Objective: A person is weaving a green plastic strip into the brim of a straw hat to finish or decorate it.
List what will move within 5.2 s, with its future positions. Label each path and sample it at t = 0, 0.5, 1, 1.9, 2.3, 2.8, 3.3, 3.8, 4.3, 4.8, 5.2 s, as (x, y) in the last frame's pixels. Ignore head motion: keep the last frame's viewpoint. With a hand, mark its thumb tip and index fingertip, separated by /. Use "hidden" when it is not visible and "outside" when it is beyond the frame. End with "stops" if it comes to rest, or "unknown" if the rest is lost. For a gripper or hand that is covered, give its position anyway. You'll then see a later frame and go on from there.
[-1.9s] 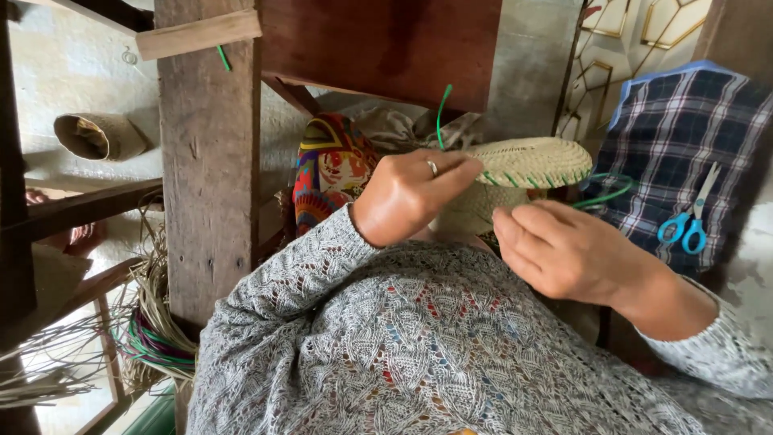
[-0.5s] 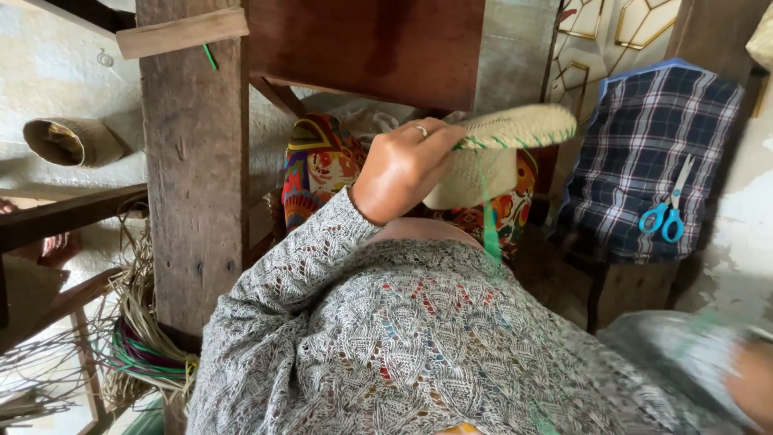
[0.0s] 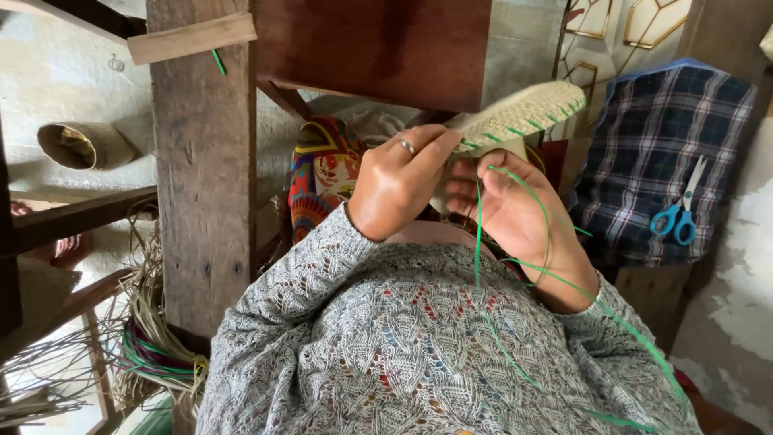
woven straw hat: (501, 130) (494, 143) (490, 149) (473, 150) (469, 151) (458, 156) (458, 152) (458, 154) (455, 155) (451, 157) (437, 151)
green plastic strip: (519, 248) (457, 248) (532, 189) (511, 265) (509, 256) (503, 254) (513, 249) (511, 257) (508, 255) (512, 243) (493, 235)
long metal needle: hidden hidden hidden (519, 189) (512, 190) (511, 190) (531, 184) (506, 196) (498, 197) (489, 197) (478, 172)
left hand: (443, 145)/(462, 134) (433, 141)/(458, 135) (461, 221)/(467, 167) (478, 237)/(459, 208) (470, 230)/(461, 209) (473, 229)/(463, 210) (449, 207)/(443, 213) (451, 219)/(449, 225) (451, 223)/(448, 228) (452, 220)/(450, 229) (461, 183)/(465, 186)
right hand: (486, 180)/(479, 174) (460, 263)/(451, 267) (601, 173)/(621, 163) (579, 209)/(522, 184) (558, 178)/(517, 183) (541, 176)/(515, 189) (577, 177)/(594, 173) (540, 185)/(553, 177) (535, 180)/(548, 175) (525, 169)/(537, 163) (480, 169)/(479, 163)

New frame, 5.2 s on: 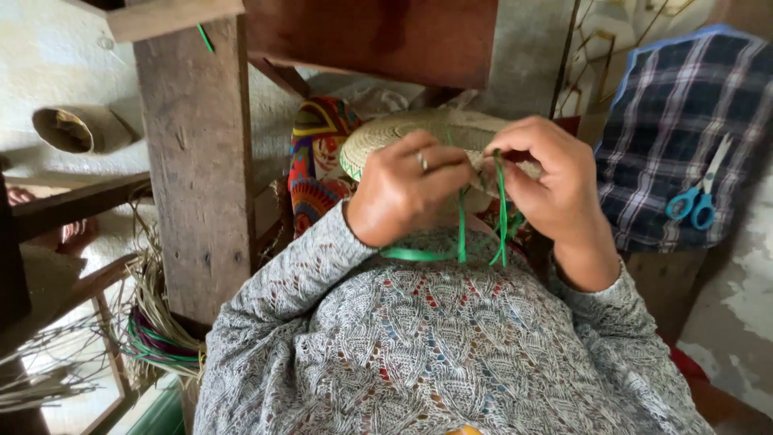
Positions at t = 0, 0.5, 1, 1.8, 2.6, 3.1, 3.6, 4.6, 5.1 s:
woven straw hat: (441, 135) (464, 137) (455, 147) (489, 114) (487, 128) (484, 128) (481, 132) (471, 131) (480, 134)
green plastic strip: (500, 224) (453, 15) outside (408, 79) (363, 95) (346, 117) (336, 134) hidden hidden
long metal needle: (486, 157) hidden hidden hidden (488, 188) (509, 193) (542, 217) hidden hidden
left hand: (467, 170)/(471, 173) (482, 63)/(466, 65) (471, 97)/(470, 72) (444, 173)/(440, 156) (436, 193)/(421, 191) (431, 186)/(419, 190) (430, 184)/(413, 174) (424, 143)/(419, 99) (427, 145)/(419, 96)
right hand: (487, 153)/(486, 147) (767, 139)/(736, 176) (479, 90)/(497, 72) (459, 170)/(461, 168) (458, 182)/(478, 172) (468, 177)/(472, 176) (494, 199)/(501, 194) unknown

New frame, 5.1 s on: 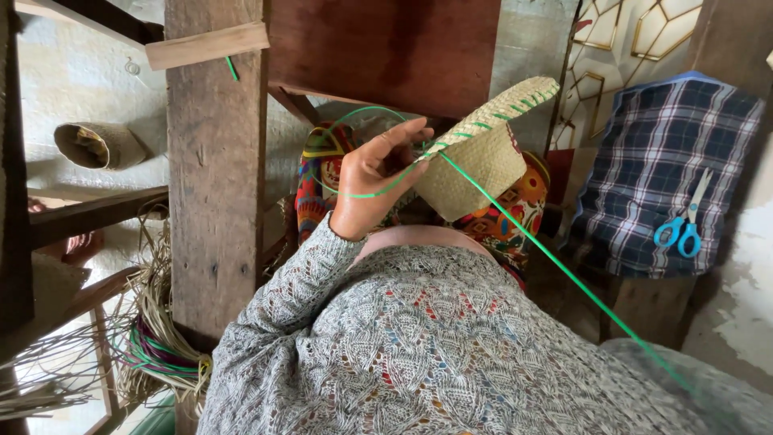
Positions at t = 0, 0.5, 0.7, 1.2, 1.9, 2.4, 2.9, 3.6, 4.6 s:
woven straw hat: (477, 155) (485, 151) (480, 150) (476, 142) (471, 144) (460, 151) (446, 158) (453, 178) (470, 196)
green plastic strip: hidden (507, 276) (492, 265) (526, 220) (534, 216) (551, 198) (539, 177) (551, 176) (499, 270)
long metal needle: hidden hidden (530, 199) (485, 169) (482, 175) (470, 175) (471, 166) (472, 163) (471, 149)
left hand: (429, 164)/(422, 119) (431, 192)/(454, 182) (443, 210)/(449, 191) (454, 226)/(449, 192) (454, 230)/(447, 196) (436, 207)/(446, 195) (443, 203)/(451, 194) (450, 187)/(454, 185) (456, 170)/(454, 173)

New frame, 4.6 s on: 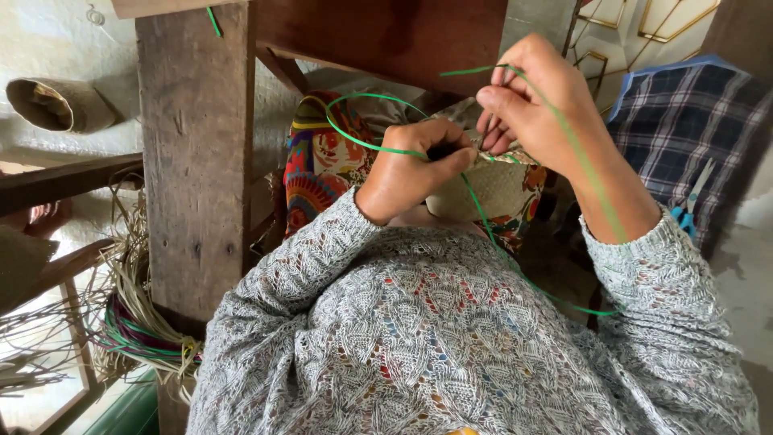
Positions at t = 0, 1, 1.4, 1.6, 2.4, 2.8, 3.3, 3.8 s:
woven straw hat: (481, 181) (470, 162) (490, 160) (488, 159) (485, 157) (486, 156) (486, 158) (478, 153)
green plastic strip: (507, 260) (560, 184) (565, 234) (563, 234) (584, 228) (584, 238) (584, 238) (565, 217)
long metal needle: (486, 130) (495, 193) (498, 205) (493, 204) (491, 204) (491, 209) (491, 211) hidden
left hand: (467, 152)/(465, 155) (457, 202)/(460, 203) (465, 220)/(449, 233) (464, 219)/(449, 233) (456, 215)/(448, 232) (456, 215)/(445, 230) (452, 211)/(444, 234) (459, 186)/(464, 187)
right hand: (484, 93)/(501, 85) (509, 161)/(521, 164) (520, 191)/(535, 188) (514, 186)/(519, 192) (513, 191)/(538, 182) (522, 203)/(547, 195) (521, 205)/(536, 197) (491, 156)/(512, 152)

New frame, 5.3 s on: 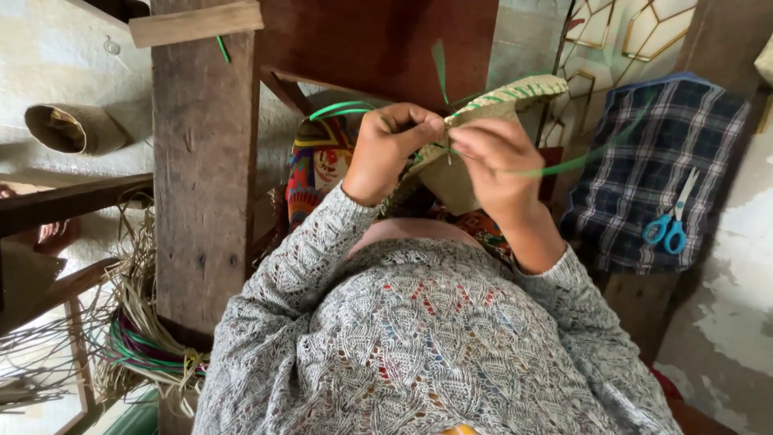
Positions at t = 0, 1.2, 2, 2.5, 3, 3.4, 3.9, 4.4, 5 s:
woven straw hat: (465, 133) (457, 127) (458, 133) (481, 144) (485, 145) (476, 146) (470, 153) stops
green plastic strip: (543, 169) (439, 136) (465, 199) (484, 244) (587, 217) (521, 248) (489, 248) (442, 273) (400, 117)
long metal needle: (448, 143) (549, 183) hidden hidden (518, 172) (485, 181) (474, 186) (461, 189) (442, 173)
left hand: (440, 122)/(442, 123) (406, 108)/(379, 61) (422, 126)/(421, 101) (442, 187)/(445, 170) (446, 209)/(442, 213) (443, 214)/(441, 214) (449, 217)/(440, 221) (441, 211)/(435, 217) (421, 157)/(419, 150)
right hand: (457, 136)/(455, 131) (512, 192)/(507, 191) unknown

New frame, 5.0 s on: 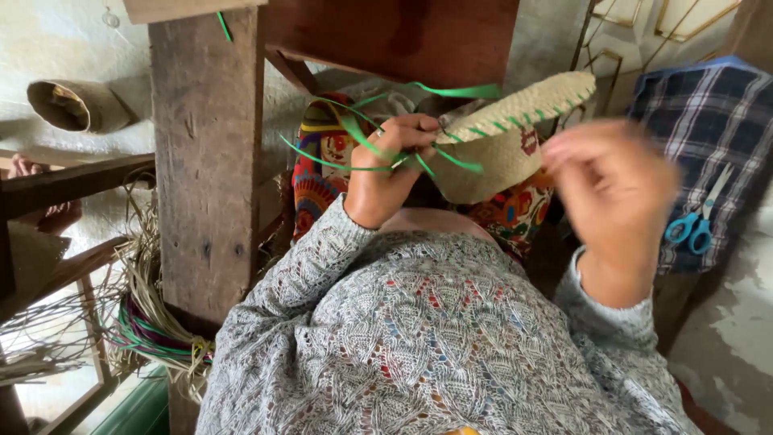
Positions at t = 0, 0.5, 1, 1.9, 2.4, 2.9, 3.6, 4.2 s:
woven straw hat: (489, 139) (475, 132) (489, 122) (477, 145) (491, 143) (486, 139) (487, 135) (500, 121)
green plastic strip: (417, 103) (412, 64) (420, 53) (561, 196) (578, 209) (566, 204) (491, 237) (420, 170)
long metal needle: (460, 164) (444, 149) hidden hidden (536, 154) (497, 166) (464, 142) (439, 125)
left hand: (438, 147)/(436, 139) (426, 138)/(417, 127) (433, 133)/(425, 123) (400, 151)/(426, 133) (442, 197)/(448, 184) (446, 188)/(439, 200) (450, 195)/(444, 204) (434, 162)/(434, 155)
right hand: (536, 151)/(532, 150) (459, 174)/(462, 193) (455, 154)/(454, 143) (684, 229)/(681, 225) (525, 157)/(547, 143) (515, 155)/(532, 144) (468, 162)/(472, 159) (459, 157)/(462, 171)

